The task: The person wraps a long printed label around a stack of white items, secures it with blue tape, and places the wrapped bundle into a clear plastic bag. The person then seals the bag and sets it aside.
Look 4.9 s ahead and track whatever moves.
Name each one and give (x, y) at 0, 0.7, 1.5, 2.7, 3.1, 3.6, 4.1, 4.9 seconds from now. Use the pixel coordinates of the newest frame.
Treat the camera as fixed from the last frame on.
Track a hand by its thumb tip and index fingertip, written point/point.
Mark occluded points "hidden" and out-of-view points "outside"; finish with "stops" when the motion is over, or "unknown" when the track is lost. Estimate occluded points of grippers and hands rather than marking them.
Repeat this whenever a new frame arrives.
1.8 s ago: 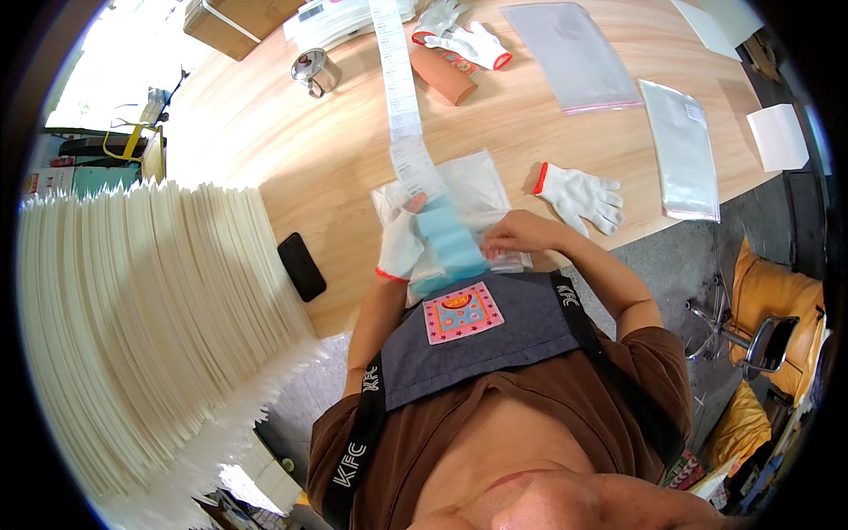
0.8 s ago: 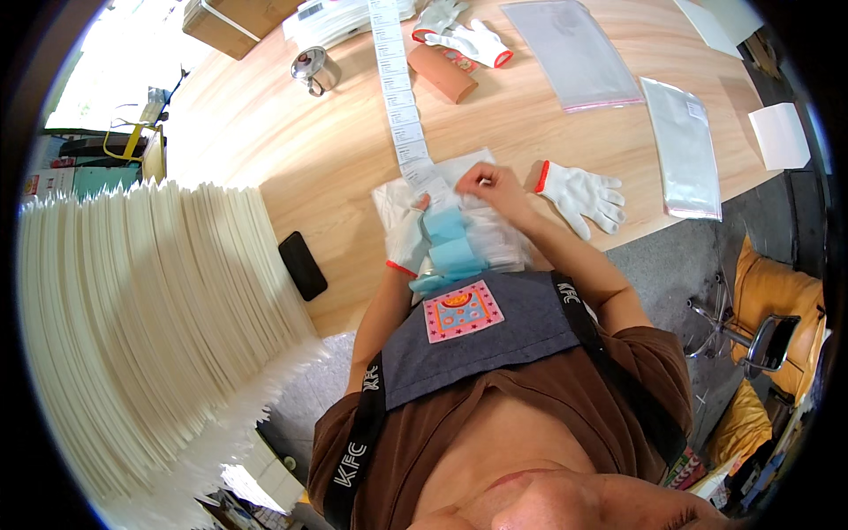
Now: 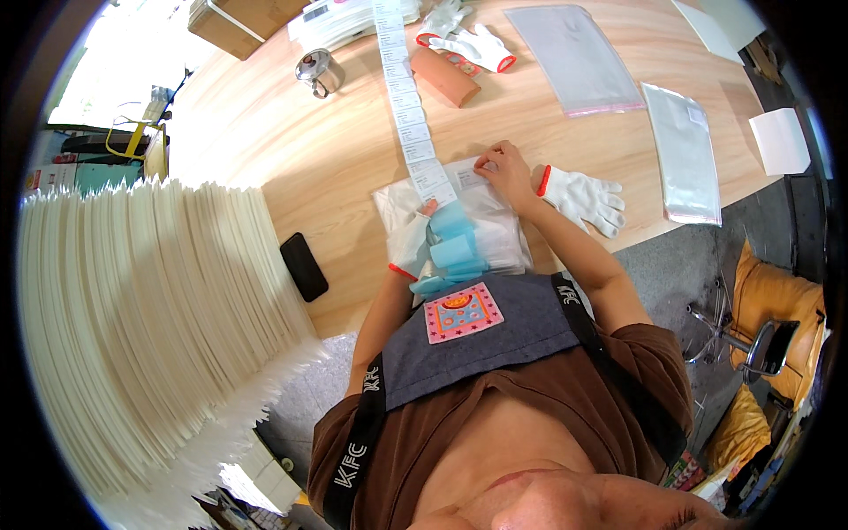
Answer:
long label strip with blue backing: (419, 151) (414, 151) (425, 154) (422, 154) (422, 154) (421, 152) (425, 161) (439, 172)
white printed label: hidden hidden (442, 208) (471, 177) (471, 176) (471, 174) hidden hidden
clear plastic bag: hidden hidden (447, 201) (447, 201) (447, 201) (449, 202) (463, 268) hidden
left hand: (433, 203)/(436, 198) (426, 207)/(433, 200) (434, 207)/(438, 204) (433, 205)/(439, 201) (433, 207)/(438, 203) (431, 205)/(437, 199) (432, 204)/(436, 198) (316, 75)/(307, 68)
right hand: (480, 169)/(482, 161) (484, 168)/(484, 167) (459, 206)/(458, 198) (479, 166)/(481, 165) (479, 171)/(481, 160) (482, 163)/(482, 162) (485, 245)/(484, 243) (468, 251)/(460, 233)

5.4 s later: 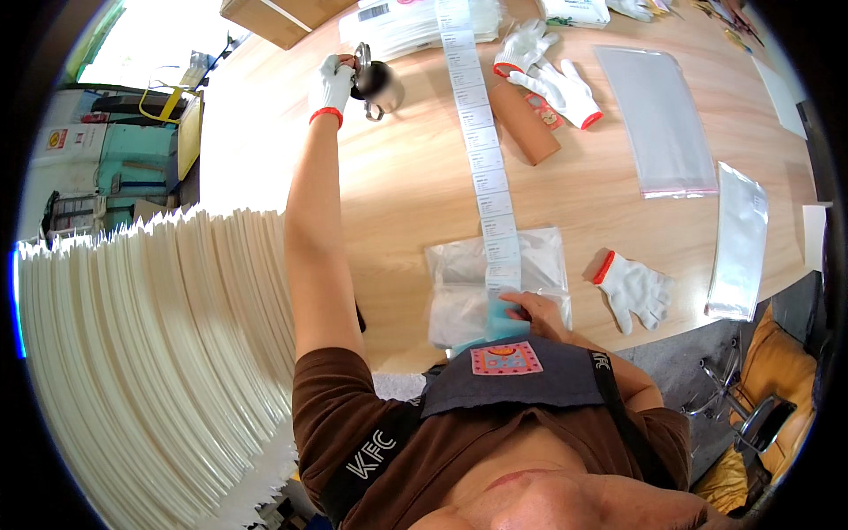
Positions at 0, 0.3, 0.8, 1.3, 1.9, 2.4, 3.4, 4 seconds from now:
long label strip with blue backing: (497, 223) (500, 223) (499, 224) (502, 212) (494, 204) (476, 194) (480, 196) (485, 207)
steel mug lid: (362, 66) (378, 73) stops
white printed label: hidden hidden hidden hidden (502, 277) (531, 235) (532, 227) hidden
clear plastic bag: (497, 268) (497, 268) (497, 268) (497, 268) (497, 268) (497, 268) (507, 262) (506, 330)
left hand: (355, 61)/(355, 59) (368, 68)/(365, 65) (375, 74)/(367, 61) (480, 252)/(488, 258) (490, 257)/(496, 256) (483, 252)/(484, 251) (487, 257)/(488, 260) (487, 263)/(487, 243)
right hand: (510, 311)/(506, 296) (511, 312)/(507, 296) (510, 310)/(507, 293) (520, 294)/(526, 256) (517, 278)/(516, 268) (543, 227)/(542, 225) (538, 226)/(544, 211) (535, 324)/(533, 318)

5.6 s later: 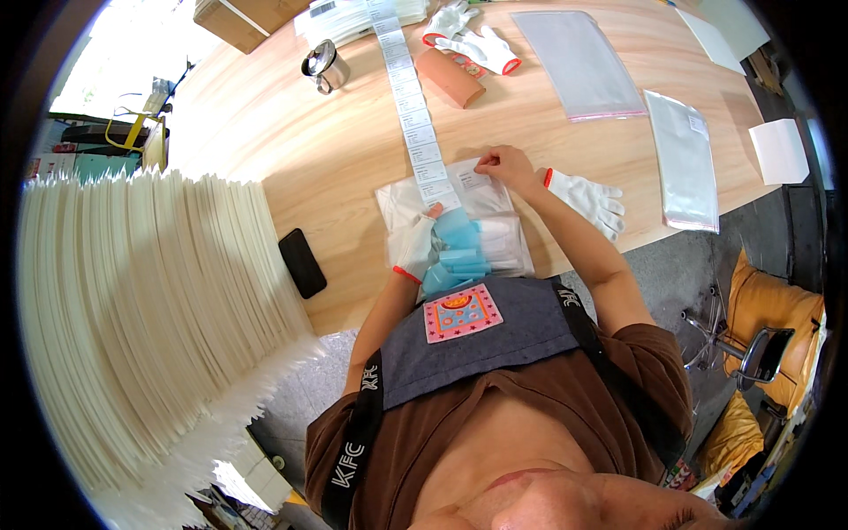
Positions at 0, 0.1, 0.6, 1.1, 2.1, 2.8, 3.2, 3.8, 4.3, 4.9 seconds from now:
white printed label: hidden hidden hidden hidden (449, 224) (474, 176) (472, 175) hidden hidden hidden
white printed label: hidden hidden hidden hidden hidden hidden hidden hidden (447, 202) (452, 220)
clear plastic bag: hidden hidden hidden hidden (449, 203) (449, 203) (449, 203) (459, 250) hidden hidden
left hand: (437, 207)/(440, 213) (437, 208)/(440, 214) (439, 208)/(443, 210) (431, 210)/(439, 203) (438, 206)/(444, 204) (439, 207)/(444, 203) (437, 210)/(440, 204) (416, 207)/(427, 194) (447, 212)/(451, 210) (439, 209)/(443, 212)
right hand: (479, 170)/(482, 167) (480, 173)/(484, 168) (479, 171)/(481, 158) (483, 173)/(482, 173) (462, 221)/(460, 216) (479, 169)/(483, 166) (478, 178)/(482, 162) (484, 223)/(483, 223) (461, 207)/(461, 197) (464, 223)/(465, 219)

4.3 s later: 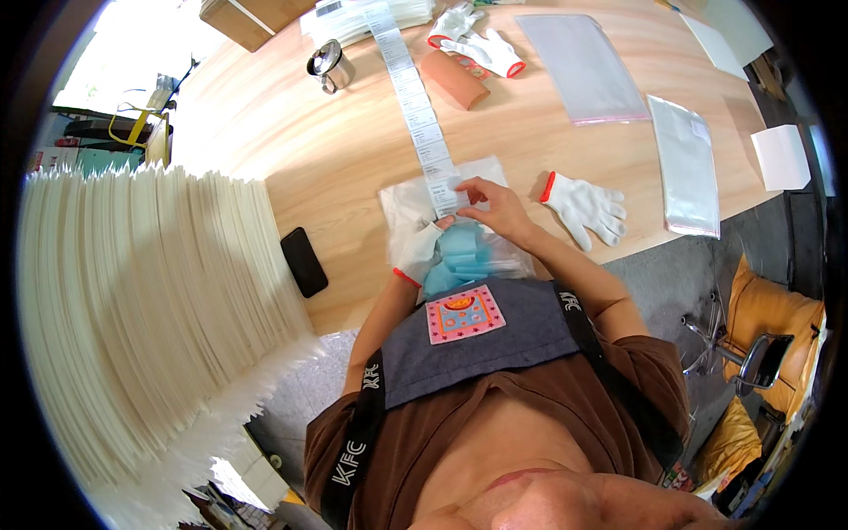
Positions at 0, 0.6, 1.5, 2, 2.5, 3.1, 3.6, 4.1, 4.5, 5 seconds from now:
white printed label: (449, 204) (454, 222) (476, 180) (475, 180) hidden hidden hidden hidden hidden hidden
white printed label: hidden hidden hidden hidden hidden (448, 214) (457, 202) (475, 178) stops
clear plastic bag: (449, 200) (449, 200) (449, 200) (453, 204) (459, 246) hidden hidden hidden hidden hidden
left hand: (449, 214)/(453, 212) (441, 211)/(445, 214) (440, 211)/(447, 204) (438, 211)/(443, 203) (417, 208)/(425, 193) (437, 214)/(445, 209) (435, 209)/(440, 209) (434, 211)/(438, 210) (442, 214)/(446, 212) (444, 220)/(445, 214)
right hand: (462, 210)/(463, 199) (466, 225)/(467, 221) (485, 172)/(488, 164) (482, 172)/(484, 166) (492, 215)/(488, 213) (460, 220)/(458, 209) (471, 211)/(469, 207) (482, 173)/(485, 170) (483, 183)/(484, 164) (482, 168)/(482, 170)

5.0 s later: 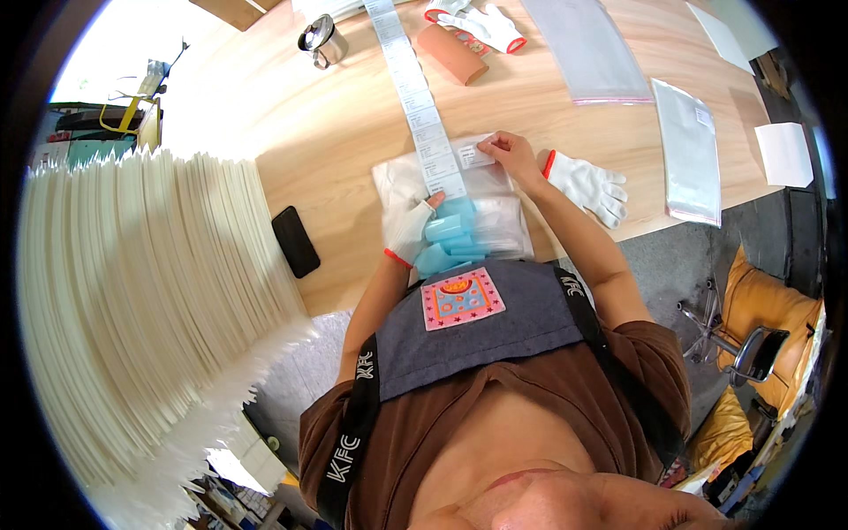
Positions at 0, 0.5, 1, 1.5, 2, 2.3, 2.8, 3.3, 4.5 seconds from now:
white printed label: hidden hidden hidden hidden (451, 189) (453, 202) (461, 147) (477, 152) (477, 158)
clear plastic bag: (448, 185) (446, 186) (446, 187) (458, 251) hidden hidden hidden hidden hidden
right hand: (480, 145)/(480, 147) (487, 138)/(480, 140) (489, 151)/(479, 153) (497, 243)/(493, 240) (464, 191)/(460, 179) (467, 195)/(463, 187) (506, 117)/(480, 139) (527, 113)/(494, 139) (524, 122)/(495, 147)

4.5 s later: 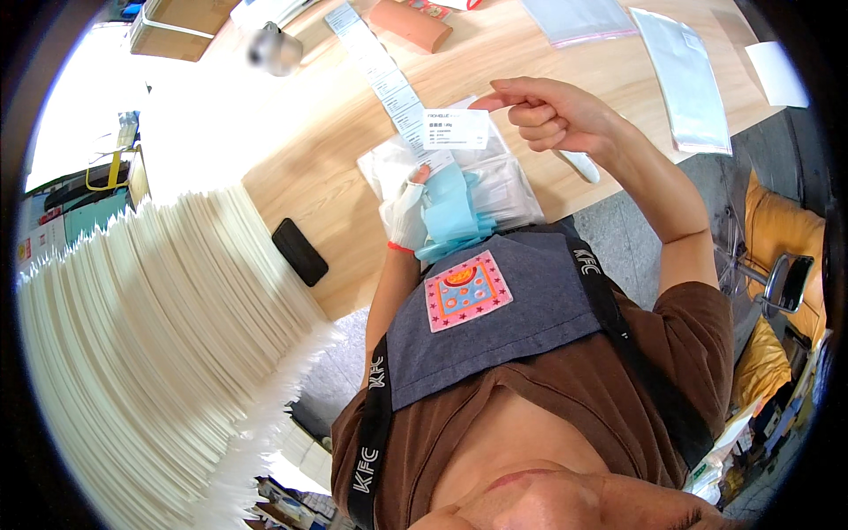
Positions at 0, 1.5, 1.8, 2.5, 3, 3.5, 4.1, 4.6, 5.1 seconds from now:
white printed label: hidden hidden hidden hidden hidden hidden (442, 176) (445, 165) (458, 127)
clear plastic bag: (441, 159) (441, 159) (441, 159) (441, 159) (441, 154) (460, 212) hidden hidden hidden
right hand: (497, 80)/(472, 114) (467, 118)/(469, 118) (462, 115)/(466, 113) (469, 124)/(473, 105) (470, 107)/(474, 107) (495, 193)/(492, 191) (456, 172)/(449, 161) (462, 167)/(459, 162) (467, 118)/(469, 115)

